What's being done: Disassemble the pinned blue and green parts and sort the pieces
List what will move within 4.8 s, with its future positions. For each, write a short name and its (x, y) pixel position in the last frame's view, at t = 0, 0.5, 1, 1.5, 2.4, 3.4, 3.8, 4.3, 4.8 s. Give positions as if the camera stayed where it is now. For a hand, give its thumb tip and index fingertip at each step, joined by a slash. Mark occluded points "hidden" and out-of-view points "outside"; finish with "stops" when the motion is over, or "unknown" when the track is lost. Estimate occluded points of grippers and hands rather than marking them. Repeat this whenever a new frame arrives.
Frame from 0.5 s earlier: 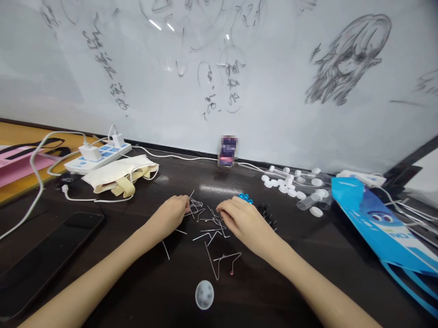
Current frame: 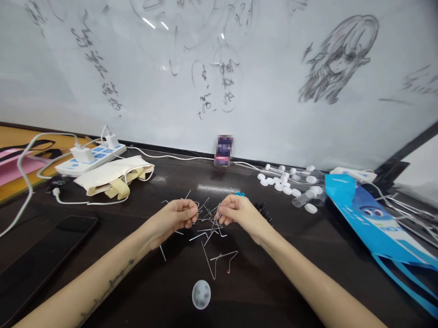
left hand: (200, 211)/(195, 216) (209, 220)/(205, 225) (190, 200)/(189, 208) (186, 210)/(185, 216) (200, 212)/(201, 217) (181, 218)/(180, 224) (195, 198)/(191, 204) (197, 204)/(192, 208) (202, 215)/(204, 216)
right hand: (217, 209)/(222, 209) (213, 213)/(211, 210) (213, 209)/(215, 212) (219, 202)/(222, 208) (215, 206)/(214, 209) (219, 202)/(217, 206) (216, 206)/(215, 211) (214, 210)/(215, 215) (212, 213)/(211, 217)

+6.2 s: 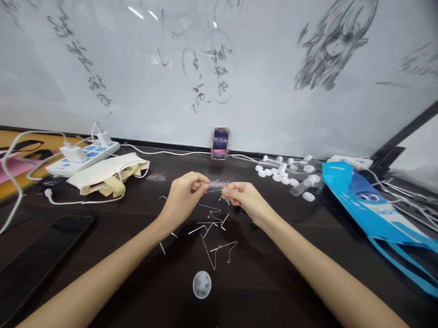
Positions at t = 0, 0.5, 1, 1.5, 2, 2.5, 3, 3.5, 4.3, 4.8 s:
bunch of thin wire pins: (222, 190) (221, 192) (227, 185) (227, 186) (223, 195) (219, 198) (213, 197) (219, 196) (210, 201) (210, 201)
wire pin with red tip: (230, 251) (230, 251) (230, 251) (230, 251) (230, 251) (231, 250) (223, 227) hidden hidden hidden
left hand: (207, 185)/(211, 186) (215, 196)/(221, 196) (214, 200)/(213, 203) (209, 211)/(215, 208) (216, 233)/(216, 234) (207, 263)/(221, 254) (208, 224)/(212, 229) (211, 195)/(214, 198) (174, 214)/(187, 198) (161, 246)/(171, 204)
right hand: (223, 189)/(225, 196) (223, 191)/(224, 193) (229, 182)/(230, 186) (230, 183)/(231, 188) (228, 190)/(229, 196) (226, 194)/(227, 198) (215, 194)/(215, 199) (226, 189)/(223, 184) (236, 264)/(198, 237) (200, 245)/(165, 231)

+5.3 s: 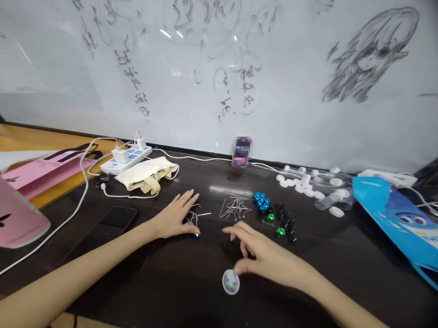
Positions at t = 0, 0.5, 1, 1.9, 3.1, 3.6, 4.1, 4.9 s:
small round translucent container: (231, 282) (230, 266) (231, 261) (233, 262) (234, 266) stops
shiny green round part: (281, 231) (281, 231) (281, 231) (253, 233) (241, 235) stops
pile of bent silver wires: (194, 219) (189, 217) (190, 209) stops
left hand: (197, 230)/(198, 195) (208, 231)/(213, 210) (206, 213)/(212, 204) (238, 280)/(242, 262) (225, 223)/(231, 226) (227, 227)/(231, 231) (224, 221)/(229, 221) (214, 214)/(217, 217)
right hand: (234, 268)/(223, 232) (231, 280)/(222, 264) (243, 221)/(237, 211) (255, 236)/(254, 236) (287, 222)/(288, 228) (286, 227)/(288, 231) (258, 237)/(264, 237) (239, 241)/(237, 237)

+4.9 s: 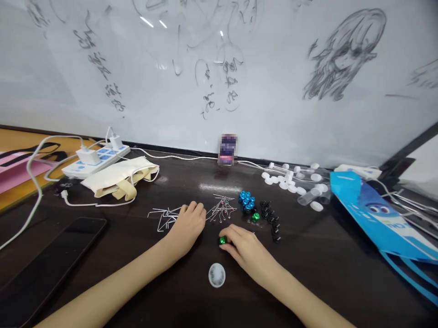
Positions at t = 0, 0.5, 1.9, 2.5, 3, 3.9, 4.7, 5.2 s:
shiny green round part: (222, 240) (214, 244) stops
clear tube with white cap: (312, 194) (312, 194) (312, 194) (312, 194) (310, 190) (196, 179) stops
thin metal pin: hidden hidden hidden hidden hidden hidden (217, 201) (221, 228)
left hand: (197, 218)/(200, 221) (186, 216)/(199, 220) (218, 250)/(212, 248) (208, 262)/(216, 234) (173, 198)/(176, 198) (173, 199)/(179, 204) (211, 204)/(211, 205) (206, 264)/(204, 261)
right hand: (222, 247)/(220, 243) (230, 228)/(224, 226) (219, 234)/(220, 247) (284, 192)/(274, 190) (302, 190)/(297, 188) (198, 170)/(202, 156) (225, 193)/(226, 199) (236, 243)/(232, 243)

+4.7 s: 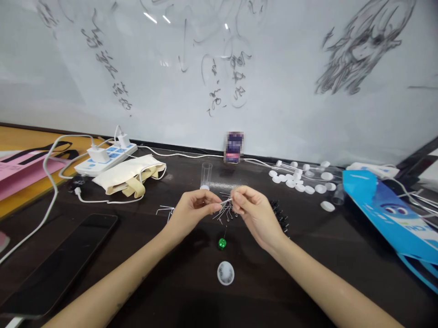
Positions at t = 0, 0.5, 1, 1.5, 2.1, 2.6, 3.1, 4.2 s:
thin metal pin: (227, 200) (231, 227) (235, 254) (233, 262) (233, 265) stops
left hand: (221, 204)/(220, 204) (216, 263)/(214, 260) (228, 292)/(227, 274) (230, 292)/(226, 276) (229, 291)/(226, 274) stops
right hand: (235, 193)/(236, 199) (246, 243)/(241, 243) (244, 253)/(238, 253) (238, 261)/(234, 269) (240, 261)/(236, 272) (242, 263)/(236, 273) (241, 264)/(237, 274) (239, 261)/(236, 272)

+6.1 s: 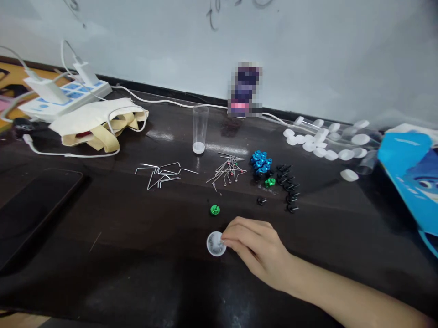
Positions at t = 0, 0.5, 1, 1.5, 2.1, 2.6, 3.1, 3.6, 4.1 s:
right hand: (229, 242)/(224, 245) (230, 241)/(223, 247) (231, 237)/(229, 244) (231, 243)/(227, 248) (231, 241)/(224, 243) (231, 241)/(223, 246) (229, 243)/(221, 246) (233, 238)/(222, 239) (238, 232)/(226, 236)

